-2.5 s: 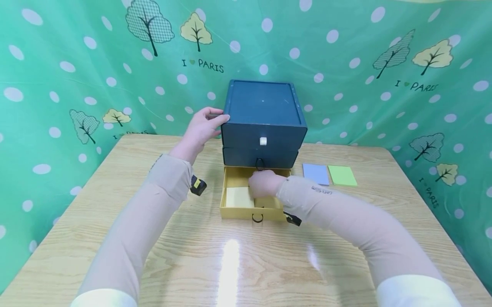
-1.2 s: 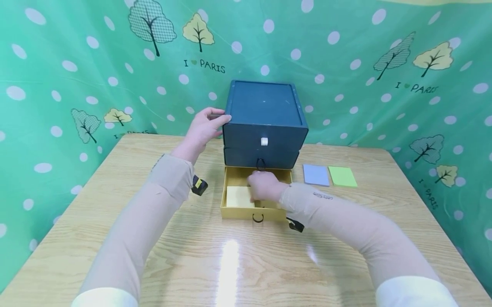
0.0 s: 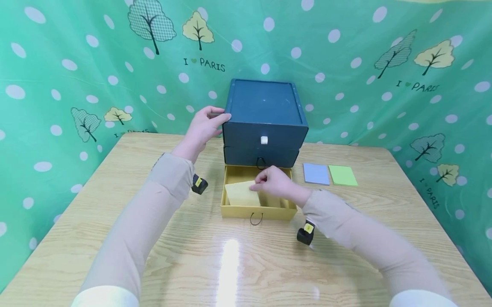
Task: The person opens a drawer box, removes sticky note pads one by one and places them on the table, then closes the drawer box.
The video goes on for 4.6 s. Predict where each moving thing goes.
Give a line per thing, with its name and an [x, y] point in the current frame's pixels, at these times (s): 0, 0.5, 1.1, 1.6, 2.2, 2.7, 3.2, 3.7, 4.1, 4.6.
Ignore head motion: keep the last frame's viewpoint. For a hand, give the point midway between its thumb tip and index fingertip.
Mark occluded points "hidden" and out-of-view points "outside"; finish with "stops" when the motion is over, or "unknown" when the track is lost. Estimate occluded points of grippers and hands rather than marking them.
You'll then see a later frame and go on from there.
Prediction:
pale yellow sticky note pad: [242, 194] [253, 185] [278, 183] [309, 177] [354, 177] [371, 184] [375, 176] stops
right hand: [253, 191] [263, 179] [291, 178] [316, 172] [370, 172] [383, 179] [387, 168] [381, 172] stops

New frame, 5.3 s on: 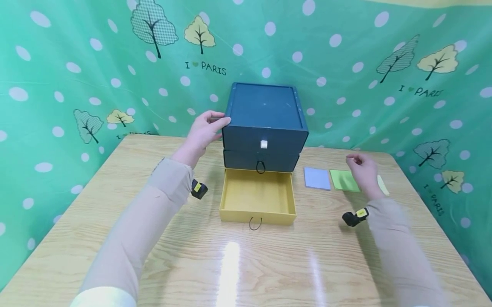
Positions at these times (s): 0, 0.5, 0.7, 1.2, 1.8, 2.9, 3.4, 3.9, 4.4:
yellow drawer with loop handle: [258, 198] [258, 198] [258, 198] [258, 198] [257, 198] [257, 191] [257, 184] [257, 181] [257, 179]
right hand: [348, 158] [328, 164] [313, 173] [294, 207] [289, 220] [288, 203] [286, 191] [286, 185] [287, 180]

